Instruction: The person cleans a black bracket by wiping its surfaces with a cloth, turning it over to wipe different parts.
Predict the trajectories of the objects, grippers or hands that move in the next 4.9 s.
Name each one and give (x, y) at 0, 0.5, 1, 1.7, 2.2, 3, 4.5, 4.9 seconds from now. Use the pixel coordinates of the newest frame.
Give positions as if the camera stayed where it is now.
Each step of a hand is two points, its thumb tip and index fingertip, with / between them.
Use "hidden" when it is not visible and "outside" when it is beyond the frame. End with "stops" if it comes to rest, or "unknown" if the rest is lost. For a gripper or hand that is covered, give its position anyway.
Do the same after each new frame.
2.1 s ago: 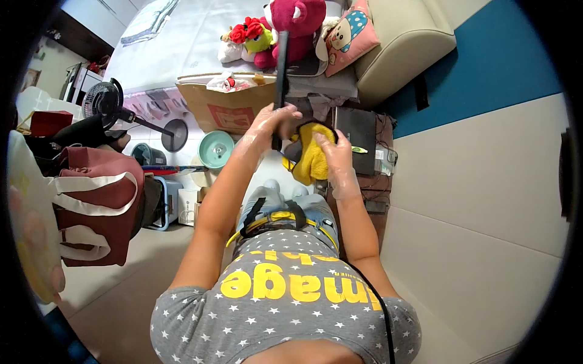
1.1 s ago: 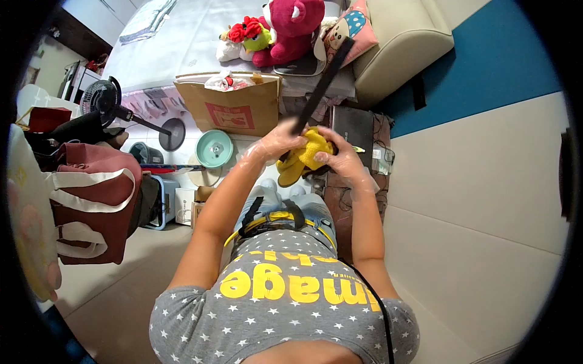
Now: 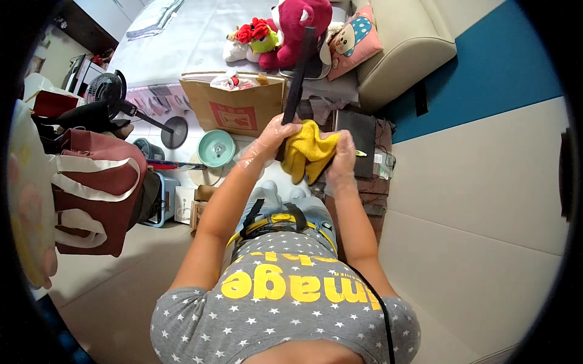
black slotted bracket: (293, 97) (289, 103) (258, 87) (276, 85) (275, 82) (286, 80) (317, 110) (313, 112)
yellow and gray cloth: (309, 150) (319, 150) (324, 165) (300, 164) (305, 160) (298, 172) (305, 175) (308, 155)
left hand: (304, 131)/(302, 128) (300, 122)/(308, 124) (280, 113)/(285, 87) (287, 106)/(298, 93) (281, 100)/(293, 89) (289, 96)/(301, 95) (322, 118)/(322, 127) (316, 114)/(320, 129)
right hand: (346, 135)/(332, 137) (349, 131)/(347, 123) (330, 144)/(340, 135) (304, 143)/(314, 131) (316, 142)/(322, 136) (300, 158)/(299, 141) (314, 164)/(300, 155) (305, 164)/(301, 148)

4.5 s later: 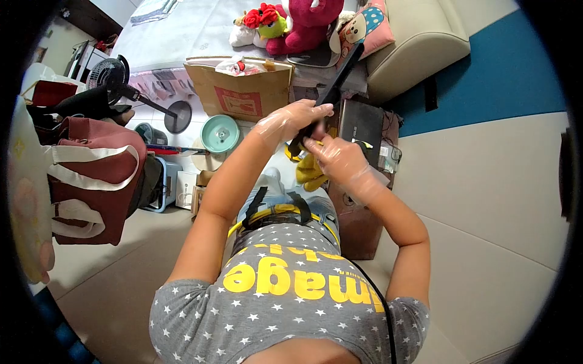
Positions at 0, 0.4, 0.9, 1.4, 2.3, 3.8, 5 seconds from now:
black slotted bracket: (326, 99) (322, 101) (342, 107) (352, 119) (348, 115) (334, 110) (318, 108)
yellow and gray cloth: (311, 167) (314, 146) (313, 160) (308, 154) (316, 157) (337, 136) (320, 151)
left hand: (331, 108)/(330, 117) (325, 104)/(328, 119) (327, 125)/(336, 111) (310, 102)/(332, 99) (296, 104)/(318, 104) (311, 94)/(323, 89) (317, 98)/(321, 103)
right hand: (320, 156)/(307, 145) (311, 155)/(308, 139) (320, 143)/(317, 129) (313, 137)/(319, 115) (340, 135)/(349, 116) (340, 137)/(344, 128) (318, 143)/(319, 123)

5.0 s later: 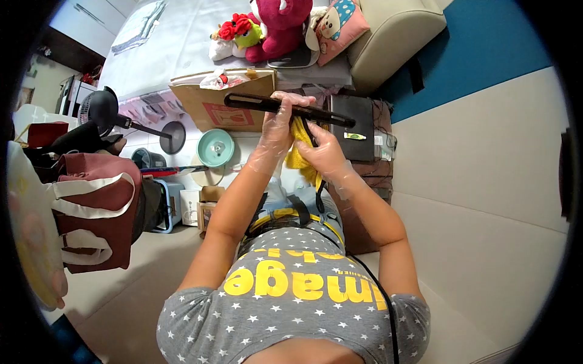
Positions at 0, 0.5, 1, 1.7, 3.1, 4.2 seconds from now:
black slotted bracket: (291, 109) (287, 108) (291, 111) (284, 109) (275, 105) (300, 125)
yellow and gray cloth: (302, 150) (298, 149) (305, 140) (319, 139) (330, 156) (331, 147)
left hand: (289, 100)/(294, 103) (278, 99)/(288, 101) (291, 99)/(295, 103) (277, 97)/(282, 100) (238, 89)/(251, 73) (286, 106)/(304, 103)
right hand: (299, 143)/(298, 123) (296, 143)/(296, 123) (311, 140)/(312, 125) (317, 136)/(325, 120) (344, 154)/(354, 141) (328, 151)/(334, 141)

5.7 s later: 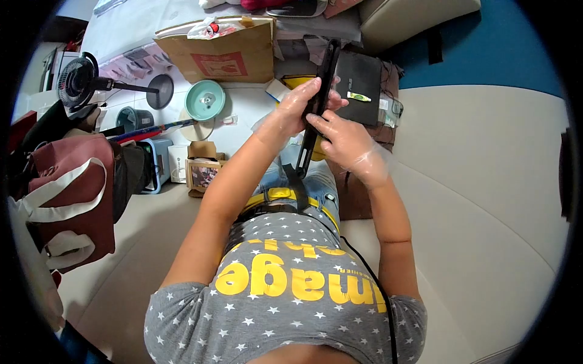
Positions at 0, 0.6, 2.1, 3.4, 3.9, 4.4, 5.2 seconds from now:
black slotted bracket: (318, 107) (321, 107) (318, 102) (313, 108) (316, 120) (316, 122) (310, 106)
yellow and gray cloth: (321, 143) (318, 125) (320, 121) (329, 135) (340, 151) (340, 146) (346, 118)
left hand: (318, 77)/(334, 83) (321, 77)/(337, 83) (316, 66)/(337, 66) (309, 73)/(333, 72) (310, 79)/(339, 79) (312, 84)/(333, 88) (329, 121)/(325, 107)
right hand: (328, 142)/(312, 119) (328, 133)/(321, 108) (328, 131)/(326, 112) (334, 141)/(328, 121) (348, 152)/(356, 130) (345, 136)/(355, 123) (367, 128)/(368, 102)

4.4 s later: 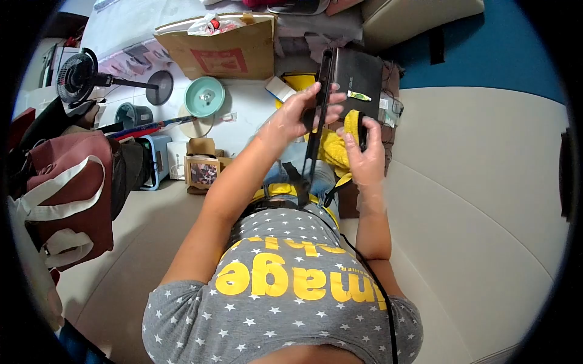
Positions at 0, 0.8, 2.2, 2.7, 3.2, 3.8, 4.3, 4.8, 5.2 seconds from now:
black slotted bracket: (318, 120) (312, 105) (277, 102) (278, 119) (274, 125) (294, 128) (290, 121) stops
yellow and gray cloth: (342, 146) (348, 117) (317, 100) (324, 108) (338, 106) (322, 91) (322, 68) (304, 93) (298, 100)
left hand: (315, 82)/(335, 87) (330, 120)/(327, 105) (300, 77)/(298, 82) (298, 90)/(306, 96) (280, 76)/(312, 81) (299, 82)/(315, 89) (302, 82)/(314, 78) (297, 77)/(308, 71) (293, 68)/(310, 72)
right hand: (347, 136)/(357, 122) (369, 127)/(371, 102) (335, 120)/(339, 104) (313, 114)/(322, 85) (337, 103)/(341, 85) (311, 92)/(327, 78) (318, 76)/(327, 67) (303, 93)/(309, 84) (294, 106)/(301, 93)

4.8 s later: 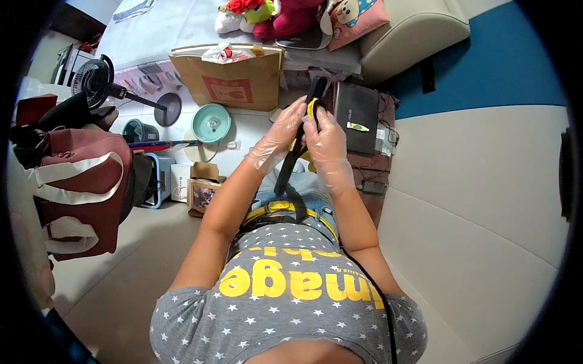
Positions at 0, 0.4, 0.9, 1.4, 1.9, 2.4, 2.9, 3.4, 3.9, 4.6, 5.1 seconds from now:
black slotted bracket: (299, 139) (298, 143) (289, 130) (301, 138) (299, 137) (300, 141) (302, 128) (299, 119) (293, 137) (297, 132) (300, 128)
yellow and gray cloth: (311, 118) (305, 124) (292, 140) (300, 116) (301, 126) (308, 128) (305, 128) (309, 141) (330, 160) (325, 160) (317, 155)
left hand: (305, 104)/(314, 101) (302, 97)/(315, 102) (274, 84)/(295, 97) (285, 90)/(316, 98) (286, 89)/(319, 96) (294, 86)/(311, 103) (294, 93)/(322, 97) (281, 83)/(305, 88) (260, 84)/(280, 92) unknown
right hand: (310, 118)/(314, 111) (302, 129)/(308, 119) (292, 153)/(295, 143) (298, 130)/(302, 117) (301, 133)/(301, 116) (311, 142)/(310, 126) (301, 137)/(304, 119) (309, 152)/(309, 136) (342, 164)/(341, 150) (317, 170)/(329, 149) (320, 164)/(328, 148)

